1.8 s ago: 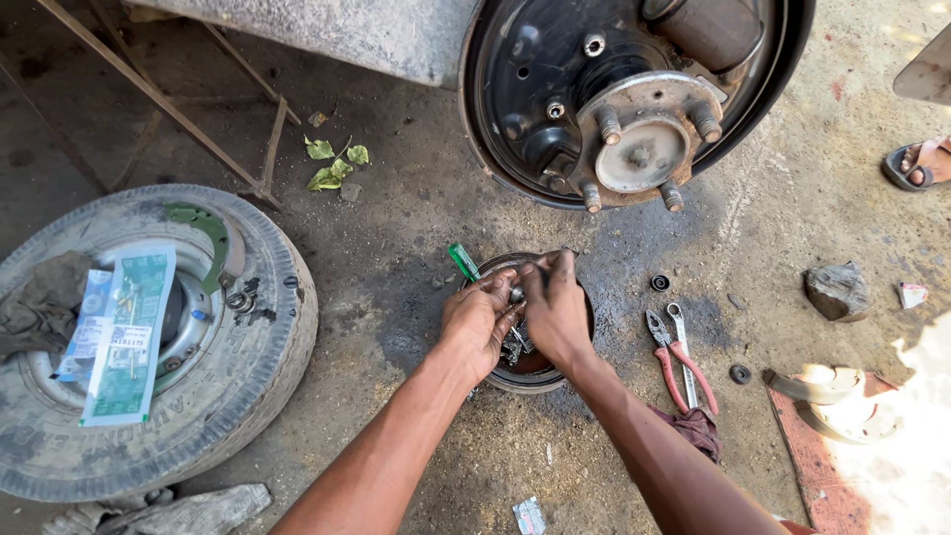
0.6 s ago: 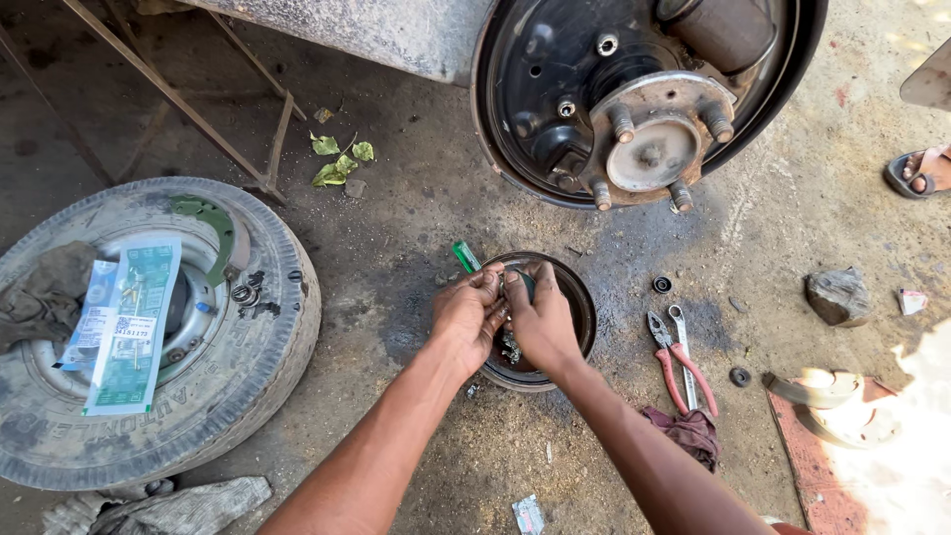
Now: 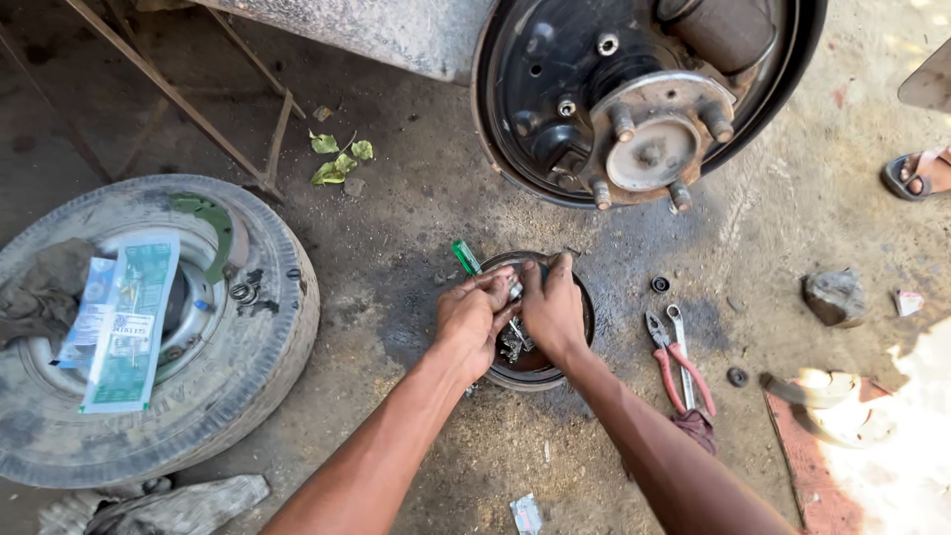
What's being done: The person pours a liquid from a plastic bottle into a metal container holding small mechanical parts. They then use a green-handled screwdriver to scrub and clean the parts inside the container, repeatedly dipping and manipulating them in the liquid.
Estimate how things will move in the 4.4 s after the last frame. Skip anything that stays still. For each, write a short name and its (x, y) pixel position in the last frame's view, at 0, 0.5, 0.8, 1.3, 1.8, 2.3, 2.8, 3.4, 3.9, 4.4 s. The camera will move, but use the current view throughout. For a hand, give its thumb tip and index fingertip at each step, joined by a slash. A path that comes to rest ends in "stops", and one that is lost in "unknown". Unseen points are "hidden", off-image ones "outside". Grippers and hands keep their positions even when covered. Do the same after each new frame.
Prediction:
small metal piston with black seal: (516, 291) (489, 291) (485, 309) (493, 304) (488, 303) (491, 300) (506, 295) (501, 293) (509, 301) (500, 297)
small dark piece of sandpaper: (541, 273) (578, 286) (574, 301) (553, 323) (550, 304) (528, 295) hidden hidden hidden (530, 296)
left hand: (504, 285)/(509, 274) (475, 279)/(493, 278) (486, 298)/(487, 289) (483, 300)/(498, 286) (478, 289)/(498, 282) (478, 286)/(499, 285) (502, 288)/(509, 281) (492, 285)/(503, 279) (491, 291)/(510, 295) (483, 281)/(505, 295)
right hand: (529, 258)/(545, 261) (562, 286)/(569, 282) (558, 301)/(569, 298) (548, 321)/(563, 319) (558, 304)/(549, 304) (540, 281)/(531, 281) (517, 272)/(536, 264) (519, 268)/(534, 268) (523, 268)/(543, 269) (542, 272)/(563, 266)

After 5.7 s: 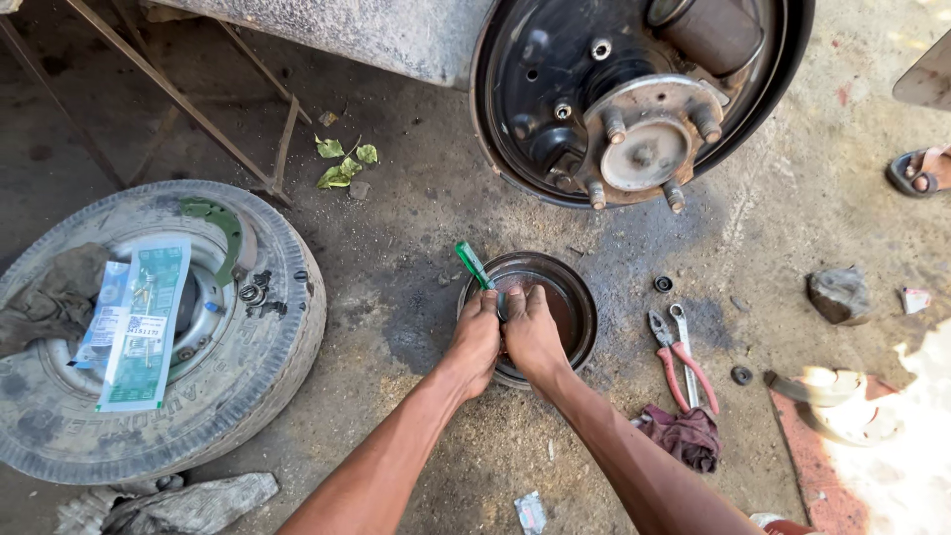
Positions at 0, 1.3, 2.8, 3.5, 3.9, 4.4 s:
left hand: (488, 297)/(502, 292) (490, 291)/(510, 299) (492, 288)/(517, 295) (497, 297)/(520, 304) (502, 292)/(528, 299) (508, 294)/(535, 309)
right hand: (515, 290)/(537, 287) (509, 298)/(504, 294) (504, 286)/(495, 280) (516, 292)/(508, 286) (540, 285)/(524, 280) (519, 287)/(512, 281)

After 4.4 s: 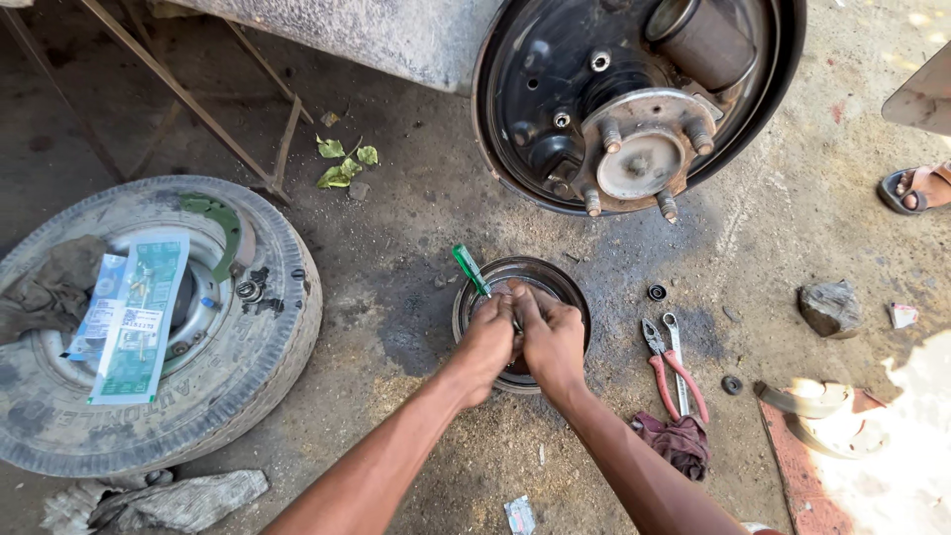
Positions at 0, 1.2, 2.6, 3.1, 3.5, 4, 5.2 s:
green-handled screwdriver: (484, 290) (484, 290) (485, 292) (607, 273) (618, 276) (617, 276) (603, 274)
small metal piston with black seal: (516, 315) (517, 303) (468, 307) (498, 315) (522, 313) (520, 325) (518, 324)
left hand: (508, 298)/(534, 314) (503, 287)/(528, 286) (502, 301)/(490, 319) (520, 323)/(511, 294) (544, 325)/(544, 305) (535, 340)/(524, 296) (526, 339)/(546, 331)
right hand: (519, 292)/(512, 285) (526, 271)/(507, 262) (508, 338)/(515, 318) (552, 292)/(574, 282) (563, 289)/(584, 278) (561, 294)/(579, 280) (550, 294)/(564, 280)

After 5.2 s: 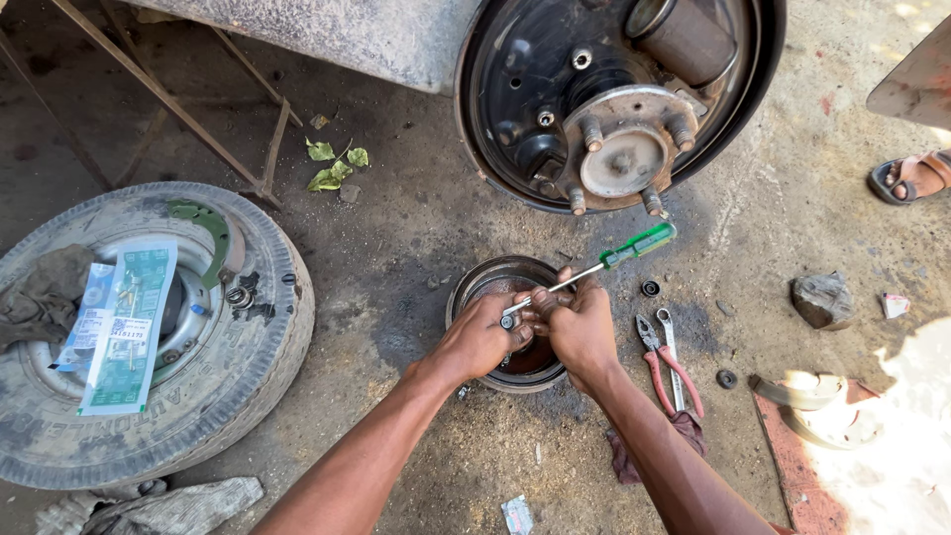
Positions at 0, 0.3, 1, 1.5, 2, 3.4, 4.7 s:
green-handled screwdriver: (591, 270) (591, 263) (596, 268) (590, 263) (606, 269) (615, 280) (612, 264)
small metal piston with black seal: (508, 321) (506, 320) (510, 318) (510, 323) (503, 317) (513, 304) (511, 301)
left hand: (516, 336)/(536, 328) (512, 334)/(525, 336) (526, 341)/(519, 314) (520, 349)/(494, 285) (527, 336)/(498, 283) (515, 312)/(500, 283) (516, 308)/(506, 278)

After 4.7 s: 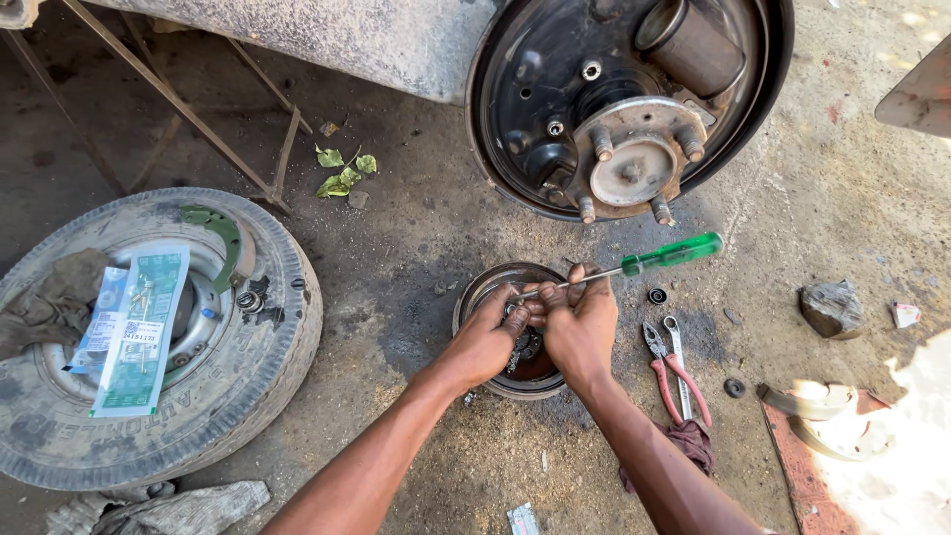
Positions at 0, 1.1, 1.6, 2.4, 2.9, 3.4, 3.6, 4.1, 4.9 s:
green-handled screwdriver: (615, 272) (583, 269) (475, 296) stops
small metal piston with black seal: (514, 308) (498, 306) (474, 308) (436, 312) (469, 323) (491, 306) stops
small dark piece of sandpaper: hidden hidden hidden (533, 323) (536, 301) (520, 298) (515, 308) (513, 317) hidden
left hand: (519, 315)/(509, 285) (502, 311)/(495, 283) (469, 304)/(465, 333) (438, 304)/(439, 309) (472, 307)/(483, 307) (481, 292)/(498, 299) (489, 291)/(498, 301) (486, 294)/(497, 305) (481, 297)/(493, 313)
right hand: (548, 285)/(566, 277) (532, 283)/(550, 273) (517, 344)/(525, 343) (546, 330)/(550, 309) (547, 299)/(528, 280) (519, 303)/(517, 288) (520, 304)/(508, 297) stops

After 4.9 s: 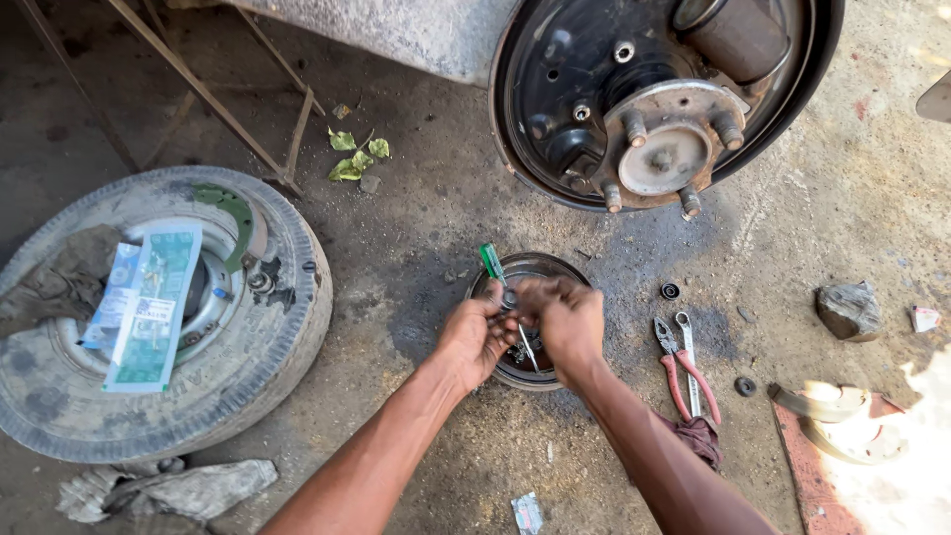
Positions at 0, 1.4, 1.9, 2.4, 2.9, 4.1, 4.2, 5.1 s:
left hand: (495, 289)/(507, 305) (494, 279)/(521, 299) (497, 296)/(509, 307) (505, 306)/(520, 303) (496, 299)/(512, 294) (501, 298)/(510, 287) (501, 303)/(510, 287) (497, 292)/(509, 282)
right hand: (531, 296)/(523, 292) (541, 283)/(537, 281) (526, 298)/(524, 297) (530, 290)/(527, 297) (526, 295)/(520, 297) (531, 287)/(525, 292) (528, 289)/(527, 295) (552, 282)/(550, 284)

